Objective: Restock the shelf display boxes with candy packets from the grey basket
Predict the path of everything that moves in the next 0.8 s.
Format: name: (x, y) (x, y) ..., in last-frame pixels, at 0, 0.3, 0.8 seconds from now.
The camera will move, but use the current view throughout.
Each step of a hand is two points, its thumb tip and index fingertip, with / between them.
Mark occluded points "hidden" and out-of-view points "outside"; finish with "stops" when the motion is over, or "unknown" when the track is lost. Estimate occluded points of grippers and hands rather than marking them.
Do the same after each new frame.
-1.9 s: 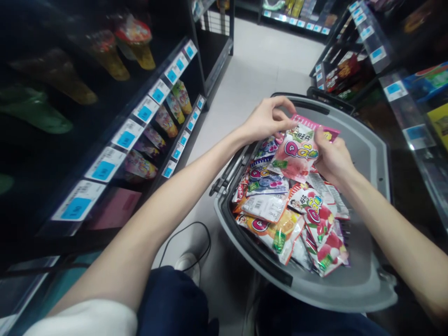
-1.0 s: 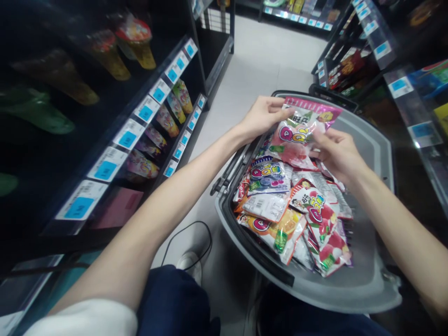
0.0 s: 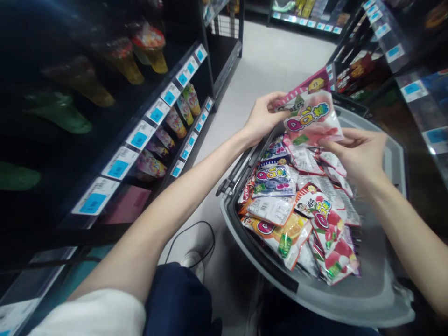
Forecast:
pink peach QQ candy packet: (311, 114) (314, 122) (317, 113)
left hand: (294, 112)/(294, 103) (296, 116)/(294, 117) (298, 95)/(296, 102)
right hand: (318, 142)/(322, 131) (341, 141)/(329, 135) (335, 129)/(342, 125)

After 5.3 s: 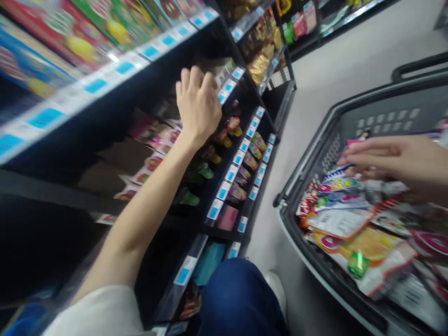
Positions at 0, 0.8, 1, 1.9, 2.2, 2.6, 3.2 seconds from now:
pink peach QQ candy packet: hidden (404, 149) (400, 147) (353, 122) (354, 121) (351, 124) (349, 128)
left hand: (213, 96)/(217, 91) (346, 162)/(378, 147) (347, 161)/(391, 130) (326, 110)/(331, 120) (322, 109)/(328, 120) (322, 110)/(329, 120) (320, 108)/(324, 119)
right hand: (346, 160)/(351, 152) (368, 170)/(382, 146) (390, 161)/(397, 139) (383, 128)/(398, 121) (386, 132)/(397, 124) (377, 132)/(396, 128) (372, 136)/(395, 132)

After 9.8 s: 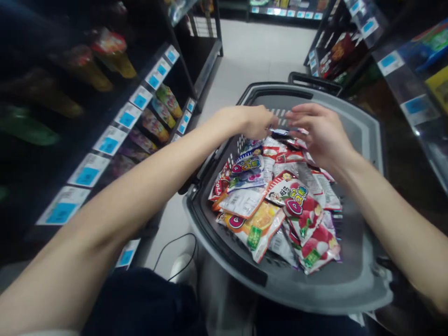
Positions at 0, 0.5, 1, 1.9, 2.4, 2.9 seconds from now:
pink peach QQ candy packet: hidden (307, 134) (301, 125) (276, 122) (269, 109) (267, 107)
left hand: (266, 131)/(265, 128) (258, 146)/(269, 148) (267, 116)/(282, 112) (267, 96)/(264, 95) (260, 88)/(258, 88) (253, 78)/(251, 80)
right hand: (293, 128)/(290, 112) (295, 135)/(304, 123) (310, 113)/(309, 122) unknown

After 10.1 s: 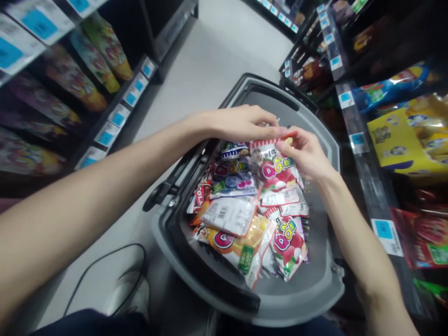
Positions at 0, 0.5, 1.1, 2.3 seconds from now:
red lychee QQ candy packet: (277, 166) (295, 128) (298, 132) (306, 103)
left hand: (281, 140)/(275, 140) (266, 154)/(280, 121) (267, 150)/(288, 117) (267, 117)/(274, 75)
right hand: (276, 145)/(283, 143) (326, 107)/(317, 112) (319, 113)/(322, 111) (329, 109)/(331, 105)

